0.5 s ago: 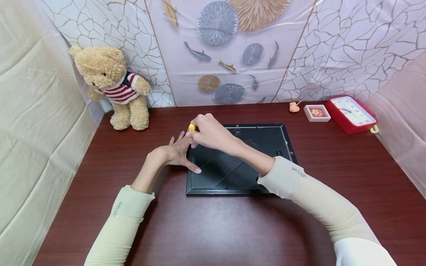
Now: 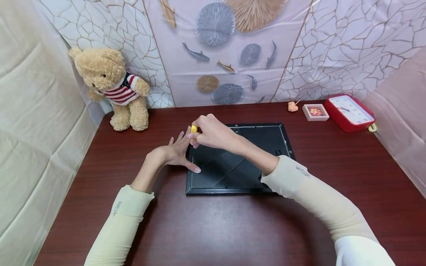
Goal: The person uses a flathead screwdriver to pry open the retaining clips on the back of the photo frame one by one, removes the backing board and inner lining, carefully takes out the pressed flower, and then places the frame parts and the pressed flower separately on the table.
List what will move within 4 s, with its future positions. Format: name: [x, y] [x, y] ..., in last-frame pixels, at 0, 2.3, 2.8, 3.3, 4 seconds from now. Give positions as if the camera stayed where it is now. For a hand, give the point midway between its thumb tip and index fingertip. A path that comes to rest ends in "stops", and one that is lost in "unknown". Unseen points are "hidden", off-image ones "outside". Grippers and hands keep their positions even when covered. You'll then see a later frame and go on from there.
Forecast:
yellow-handled flathead screwdriver: [194, 131] hidden hidden [353, 153] [353, 153]
left hand: [203, 149] [202, 148] [201, 148] [205, 144] [202, 137]

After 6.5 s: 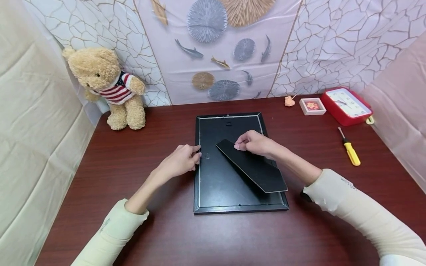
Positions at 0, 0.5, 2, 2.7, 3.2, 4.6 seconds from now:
black backing board with stand: [235, 160] [235, 160] [235, 159] [228, 159] [228, 159] [246, 147]
left hand: [206, 151] [205, 149] [206, 149] [198, 150] [200, 148] [210, 137]
right hand: [239, 148] [240, 146] [270, 143] [266, 144] [262, 149] [281, 133]

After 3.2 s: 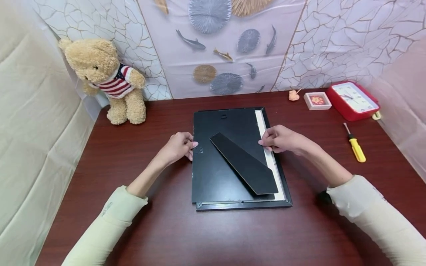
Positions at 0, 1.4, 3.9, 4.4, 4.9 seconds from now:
black backing board with stand: [230, 155] [249, 143] hidden [347, 166] [346, 168]
left hand: [202, 144] [212, 132] unknown
right hand: [265, 145] [285, 129] unknown

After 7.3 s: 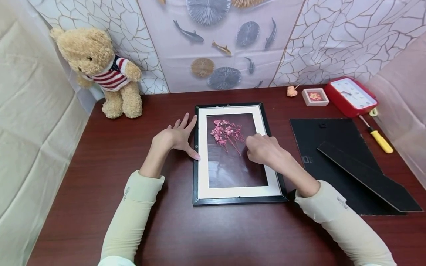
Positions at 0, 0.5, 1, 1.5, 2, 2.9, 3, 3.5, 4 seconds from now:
thin dark pink pressed flower sprig: [236, 134] [235, 134] [240, 133] [246, 131] [257, 120] [278, 102] [279, 101] [283, 99] [284, 98]
right hand: [257, 153] [259, 152] [263, 150] [263, 147] [273, 137] [292, 118] [293, 117] [294, 114] [296, 113]

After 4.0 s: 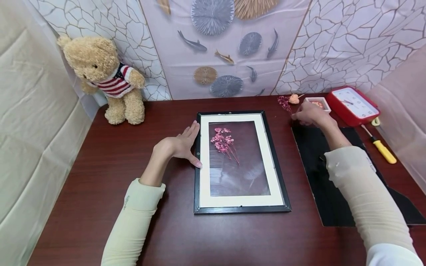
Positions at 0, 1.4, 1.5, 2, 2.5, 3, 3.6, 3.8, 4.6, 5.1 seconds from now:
large pink pressed flower sprig: [224, 139] [224, 139] [224, 139] [224, 139] [222, 138] [220, 141] [223, 136] [228, 131] [248, 118] [271, 106]
right hand: [298, 120] [244, 161] [243, 162] [247, 166] [247, 165] [249, 160] [249, 156] [251, 152] [272, 136] [289, 127]

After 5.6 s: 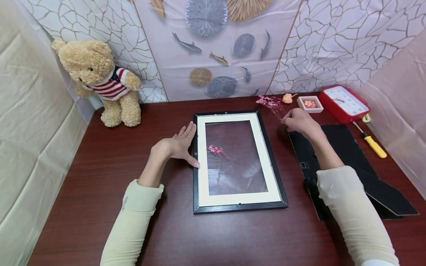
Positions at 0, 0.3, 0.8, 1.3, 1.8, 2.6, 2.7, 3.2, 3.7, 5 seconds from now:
small pink pressed flower sprig: [216, 151] [216, 151] [216, 151] [216, 151] [216, 151] [216, 151] [216, 151] [218, 150] [225, 139] [269, 110]
right hand: [287, 123] [289, 121] [289, 122] [280, 118] [238, 148] [237, 158] [239, 158] [239, 161] [241, 151] [279, 122]

